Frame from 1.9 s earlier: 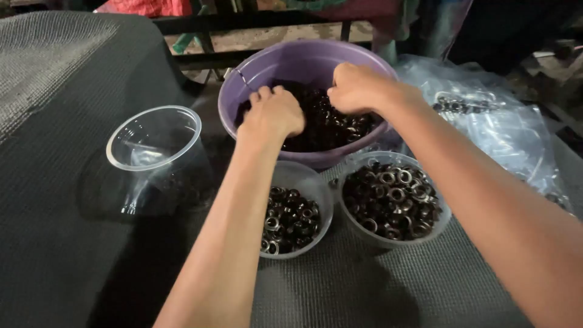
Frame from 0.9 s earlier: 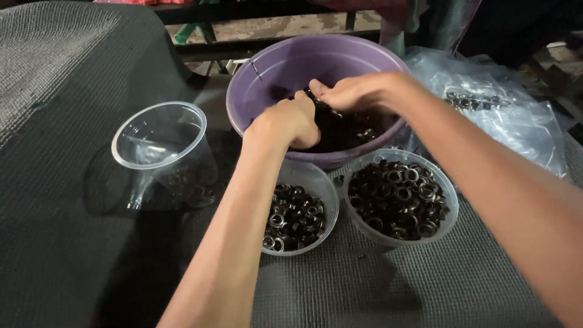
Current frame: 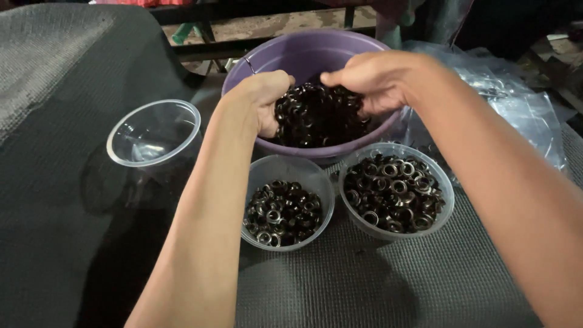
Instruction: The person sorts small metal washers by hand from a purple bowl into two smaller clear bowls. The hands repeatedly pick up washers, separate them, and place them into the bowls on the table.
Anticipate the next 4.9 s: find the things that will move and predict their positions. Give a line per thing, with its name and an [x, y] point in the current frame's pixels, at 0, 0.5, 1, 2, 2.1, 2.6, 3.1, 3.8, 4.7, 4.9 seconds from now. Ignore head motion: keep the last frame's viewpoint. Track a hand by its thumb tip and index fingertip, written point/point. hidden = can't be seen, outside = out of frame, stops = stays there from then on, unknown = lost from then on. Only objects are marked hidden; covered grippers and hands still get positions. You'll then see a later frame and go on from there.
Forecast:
handful of dark metal washers: [310, 106] [303, 90] [293, 93] [292, 91] [293, 92] [299, 92] [303, 96] [304, 105] hidden hidden
left hand: [292, 84]/[271, 96] [289, 76]/[298, 75] [284, 84]/[297, 79] [280, 84]/[292, 79] [283, 87]/[298, 83] [287, 84]/[303, 74] [290, 87]/[305, 73] [298, 91]/[310, 93] [311, 158]/[286, 125] [302, 145]/[297, 128]
right hand: [320, 80]/[345, 84] [333, 74]/[316, 79] [307, 95]/[302, 81] [307, 101]/[314, 101] [313, 95]/[319, 95] [311, 75]/[309, 64] [320, 86]/[322, 81] [322, 102]/[320, 98] [320, 124]/[321, 121] [324, 127]/[323, 128]

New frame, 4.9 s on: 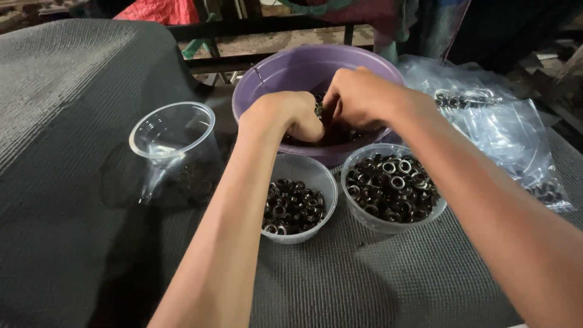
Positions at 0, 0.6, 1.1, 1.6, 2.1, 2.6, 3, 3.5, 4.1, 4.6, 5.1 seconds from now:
handful of dark metal washers: hidden [300, 106] [296, 101] [298, 100] [296, 100] [296, 100] [295, 102] stops
left hand: [308, 143]/[303, 131] [299, 99]/[307, 91] [294, 94]/[307, 86] [298, 95]/[308, 87] [298, 91]/[304, 85] [296, 90]/[304, 88] [300, 83]/[304, 86] [300, 89]/[313, 82] [290, 87]/[302, 81] [288, 89]/[299, 82] [284, 85]/[289, 79]
right hand: [327, 130]/[327, 131] [330, 116]/[332, 116] [330, 96]/[321, 94] [312, 100]/[311, 86] [311, 106]/[311, 87] [311, 99]/[309, 84] [325, 95]/[325, 98] [322, 80]/[324, 69] [322, 90]/[324, 89] [308, 96]/[308, 85] [333, 90]/[344, 75]

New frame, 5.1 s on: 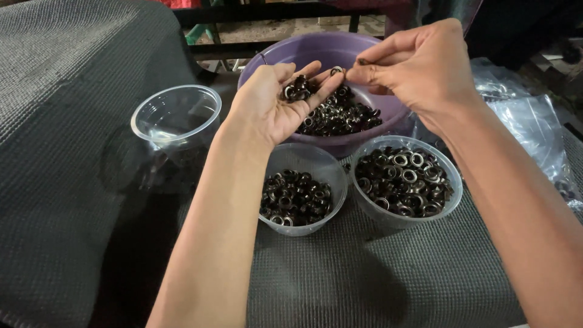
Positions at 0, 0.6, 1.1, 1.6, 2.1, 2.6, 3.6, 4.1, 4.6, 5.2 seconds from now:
small dark metal washer: hidden hidden [362, 51] [342, 61] [334, 66] [337, 72] [341, 74] [341, 77] [346, 68] [344, 68]
left hand: [293, 70]/[298, 65] [291, 67]/[303, 67] [283, 64]/[314, 64] [327, 58]/[330, 66] [336, 68]/[331, 74] [338, 72]/[329, 81] [340, 77]/[340, 86] [340, 82]/[343, 85] [362, 77]/[358, 81] [346, 76]/[345, 68]
right hand: [346, 76]/[358, 61] [306, 98]/[294, 90] [354, 64]/[368, 45] [330, 76]/[340, 58] [332, 78]/[331, 64] [336, 81]/[338, 73] [339, 83]/[341, 79] [343, 84]/[346, 82] [351, 69]/[348, 70] [347, 68]/[344, 80]

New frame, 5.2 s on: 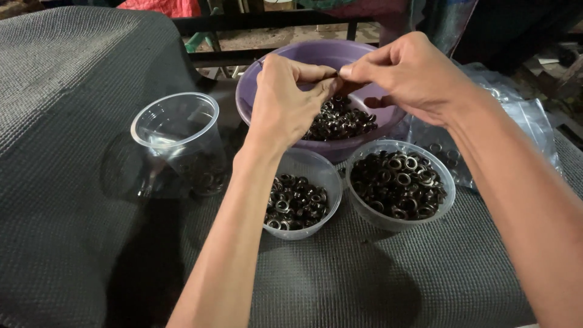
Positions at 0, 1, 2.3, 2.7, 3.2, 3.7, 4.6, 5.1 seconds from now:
right hand: [341, 74]/[338, 86] [338, 72]/[343, 86] [341, 74]/[348, 75] [339, 76]/[342, 77] [346, 74]/[338, 76] [344, 78]/[333, 80] [342, 76]/[339, 85] [340, 73]/[333, 83]

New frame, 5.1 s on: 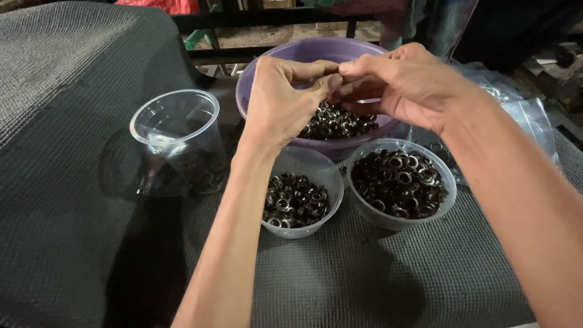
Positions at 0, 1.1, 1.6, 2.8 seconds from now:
left hand: [340, 80]/[345, 67] [334, 79]/[331, 70] [334, 68]/[327, 71] [307, 120]/[307, 109]
right hand: [340, 71]/[333, 81] [340, 76]/[336, 79] [338, 75]/[333, 79] [332, 89]/[328, 97]

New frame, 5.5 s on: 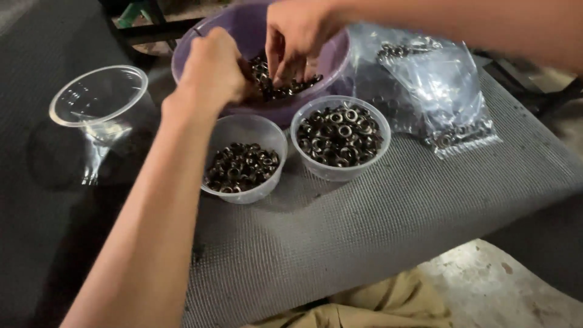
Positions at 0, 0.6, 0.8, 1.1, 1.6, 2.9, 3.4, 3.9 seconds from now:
small dark metal washer: hidden hidden [251, 47] [247, 42] [255, 39] [253, 27] [248, 32] [244, 36]
left hand: [241, 97]/[242, 74] [244, 70]/[250, 66] [258, 45]/[253, 47] [240, 39]/[242, 40] [250, 43]/[248, 40] [260, 34]/[250, 23] [247, 33]/[249, 35] [242, 38]/[239, 32]
right hand: [275, 88]/[274, 84] [274, 75]/[277, 76] [263, 56]/[247, 45] [256, 48]/[243, 42] [261, 37]/[264, 28] [256, 27]/[256, 25] [264, 38]/[259, 35] [247, 35]/[242, 33]

